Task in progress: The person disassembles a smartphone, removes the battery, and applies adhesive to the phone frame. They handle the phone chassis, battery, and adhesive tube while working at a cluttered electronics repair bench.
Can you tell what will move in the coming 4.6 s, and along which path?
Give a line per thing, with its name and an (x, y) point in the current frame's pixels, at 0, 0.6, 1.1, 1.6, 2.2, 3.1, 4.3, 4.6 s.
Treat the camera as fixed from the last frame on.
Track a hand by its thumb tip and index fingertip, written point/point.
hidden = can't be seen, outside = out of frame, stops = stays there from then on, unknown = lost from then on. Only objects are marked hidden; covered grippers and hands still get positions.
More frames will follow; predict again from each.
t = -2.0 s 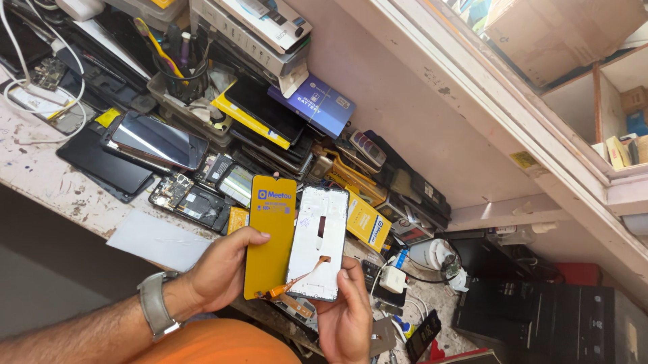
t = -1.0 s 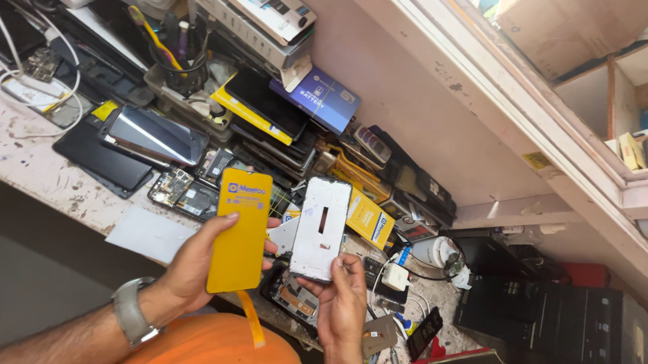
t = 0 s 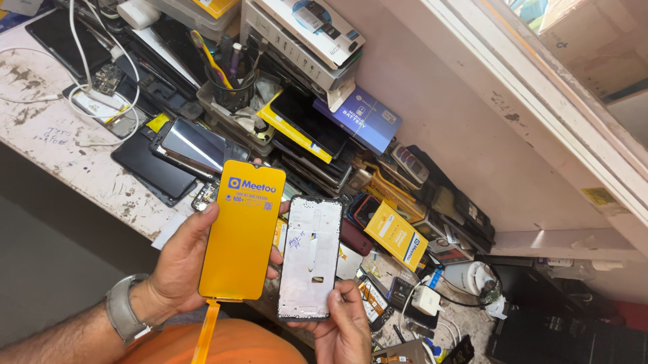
yellow Meetoo display panel with flex cable: (242, 231) (191, 231) (191, 235) (220, 251) stops
silver phone frame with black rim: (310, 259) (336, 258) (309, 294) (306, 295) (344, 314) (378, 349) outside outside
black tweezers: hidden hidden hidden hidden (388, 329) (503, 356) outside outside
left hand: (212, 201)/(272, 200) (170, 218)/(195, 219) (182, 239)/(185, 237) (293, 250)/(324, 257) (340, 255)/(371, 281) (374, 279)/(415, 296) (404, 315)/(447, 323) (404, 314)/(445, 335)
right hand: (337, 292)/(330, 286) (358, 294)/(355, 288) (335, 330)/(333, 324) (323, 326)/(321, 322) (375, 335)/(382, 321) (531, 359)/(501, 346) (456, 360)/(479, 358) (460, 358)/(478, 354)

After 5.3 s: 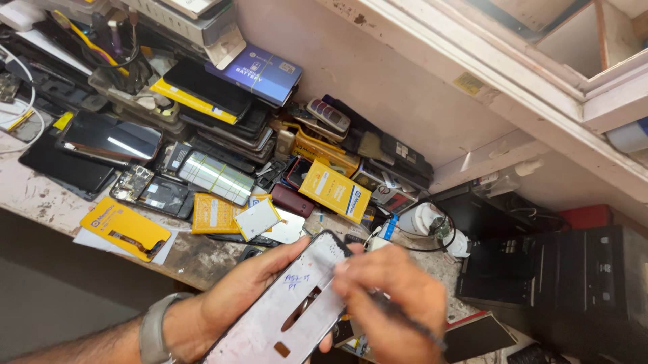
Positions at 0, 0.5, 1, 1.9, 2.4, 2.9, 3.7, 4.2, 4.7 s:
silver phone frame with black rim: (287, 306) (289, 304) (300, 285) (304, 254) (283, 235) (284, 234) (285, 234) (286, 233) (296, 246)
black tweezers: (393, 308) (359, 334) (329, 346) (323, 355) (329, 358) (340, 360) (342, 361) (340, 361) (312, 360)
left hand: (301, 242)/(338, 290) (308, 225)/(356, 248) (313, 212)/(360, 228) (305, 194)/(349, 208) (270, 165)/(330, 165) (269, 160)/(333, 162) (267, 158)/(333, 159) (268, 160)/(333, 159) (275, 172)/(339, 171)
right hand: (337, 281)/(344, 270) (319, 302)/(317, 295) (278, 320)/(286, 311) (271, 345)/(278, 333) (305, 350)/(314, 340) (312, 348)/(320, 337) (313, 346)/(321, 338) (311, 347)/(322, 340) (281, 348)/(290, 342)

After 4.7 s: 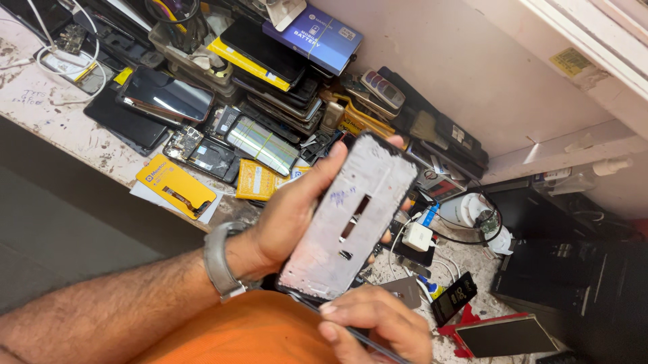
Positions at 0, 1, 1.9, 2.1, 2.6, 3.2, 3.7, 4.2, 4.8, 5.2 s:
silver phone frame with black rim: (349, 217) (341, 205) (339, 202) (341, 201) (341, 200) (346, 199) (346, 198) (346, 197) (352, 209) (351, 209)
black tweezers: (356, 334) (366, 328) (364, 327) (364, 329) (361, 327) (354, 322) (358, 319) (360, 316) (357, 318) (353, 316)
left hand: (334, 137)/(401, 141) (319, 133)/(387, 164) (316, 132)/(383, 156) (316, 130)/(383, 157) (317, 130)/(382, 158) (318, 132)/(381, 152) (321, 128)/(387, 152) (322, 129)/(385, 148) (334, 143)/(383, 135) (336, 143)/(377, 129)
right hand: (324, 318)/(334, 313) (337, 312)/(346, 305) (337, 313)/(349, 307) (337, 312)/(347, 306) (333, 311)/(343, 305) (326, 308)/(337, 299) (331, 307)/(340, 299) (333, 303)/(343, 298) (324, 309)/(332, 301) (323, 307)/(330, 296)

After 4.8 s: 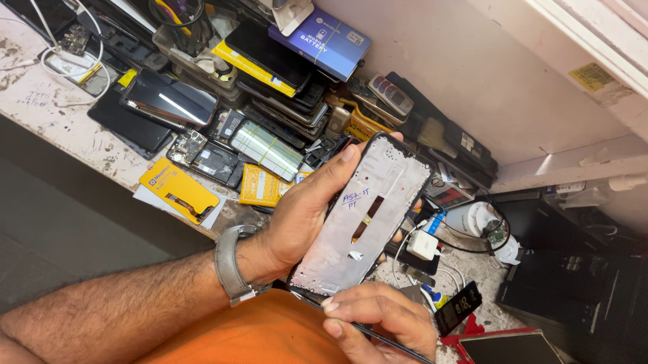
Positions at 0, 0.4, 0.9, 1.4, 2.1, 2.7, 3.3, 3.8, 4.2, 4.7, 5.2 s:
silver phone frame with black rim: (360, 218) (360, 218) (358, 218) (356, 222) (335, 188) (306, 189) (292, 187) (294, 192) (309, 211) (315, 232) (321, 252)
black tweezers: (362, 329) (359, 326) (367, 326) (363, 328) (353, 299) (400, 312) (374, 307) (380, 306) (384, 301) (385, 288) (389, 260)
left hand: (344, 151)/(394, 143) (346, 151)/(388, 137) (342, 149)/(386, 151) (340, 152)/(387, 157) (282, 131)/(354, 134) (240, 134)/(337, 130) (214, 143)/(312, 111) (220, 143)/(309, 115) (251, 144)/(326, 137) (269, 168)/(342, 164) (285, 199)/(344, 199)
right hand: (329, 318)/(338, 310) (328, 316)/(336, 305) (336, 318)/(345, 309) (328, 317)/(337, 307) (312, 284)/(330, 292) (405, 318)/(400, 276) (362, 293)/(373, 282) (365, 286)/(376, 279) (365, 276)/(373, 270) (365, 254)/(377, 249) (366, 223)/(379, 215)

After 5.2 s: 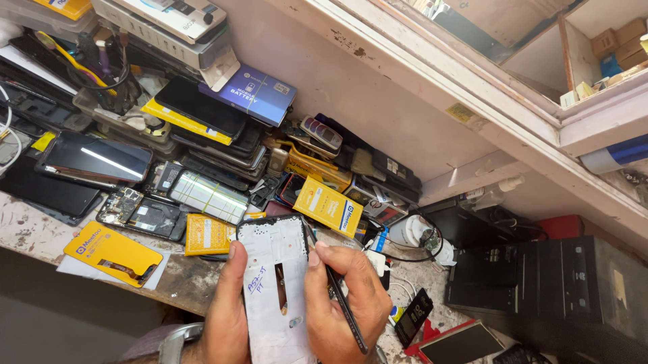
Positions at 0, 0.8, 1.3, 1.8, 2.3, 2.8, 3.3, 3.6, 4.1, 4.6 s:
silver phone frame with black rim: (277, 291) (268, 301) (275, 300) (250, 292) (235, 290) (229, 281) (223, 281) (217, 281) (114, 252) (40, 281)
black tweezers: (337, 289) (362, 286) (342, 267) (302, 253) (308, 254) (323, 265) (292, 253) (272, 267) hidden hidden
left hand: (237, 245)/(294, 238) (219, 254)/(300, 251) (232, 259)/(290, 258) (227, 254)/(277, 243) (218, 252)/(275, 246) (202, 242)/(269, 247) (210, 249)/(261, 241) (193, 247)/(250, 240) (40, 203)/(145, 193) outside/(68, 222)
right hand: (314, 258)/(324, 249) (337, 267)/(341, 258) (312, 239)/(319, 231) (292, 224)/(297, 225) (291, 229)/(296, 233) (305, 229)/(306, 239) (271, 216)/(274, 218) (270, 234)/(273, 235) (336, 254)/(345, 250) (237, 258)/(243, 251)

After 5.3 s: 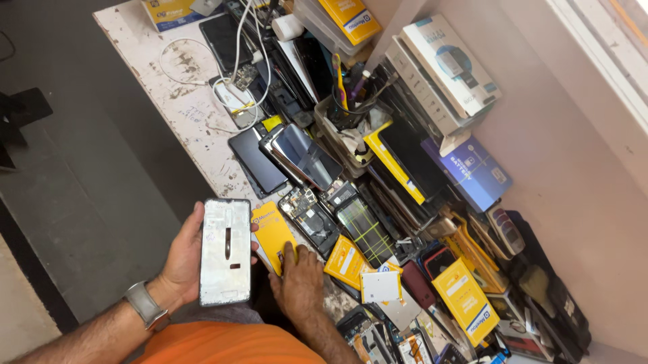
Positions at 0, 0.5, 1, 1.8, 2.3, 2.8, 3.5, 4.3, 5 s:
yellow Meetoo display panel with flex cable: (273, 235) (272, 235) (286, 237) (353, 304) outside outside outside outside outside
silver phone frame with black rim: (226, 252) (223, 263) (244, 250) (279, 244) (307, 281) stops
left hand: (198, 201)/(250, 213) (198, 223)/(231, 234) (229, 236)/(233, 230) (284, 252)/(276, 238) (389, 339)/outside (399, 343)/(420, 340) (407, 306)/(412, 314) (408, 303)/(419, 307) (407, 312)/(415, 310)
right hand: (271, 276)/(291, 241) (277, 278)/(296, 238) (294, 279)/(319, 241) (352, 343)/(401, 300) outside/(417, 347) (428, 356)/(438, 321) outside/(406, 360) (435, 328)/(451, 319) (428, 320)/(438, 316)

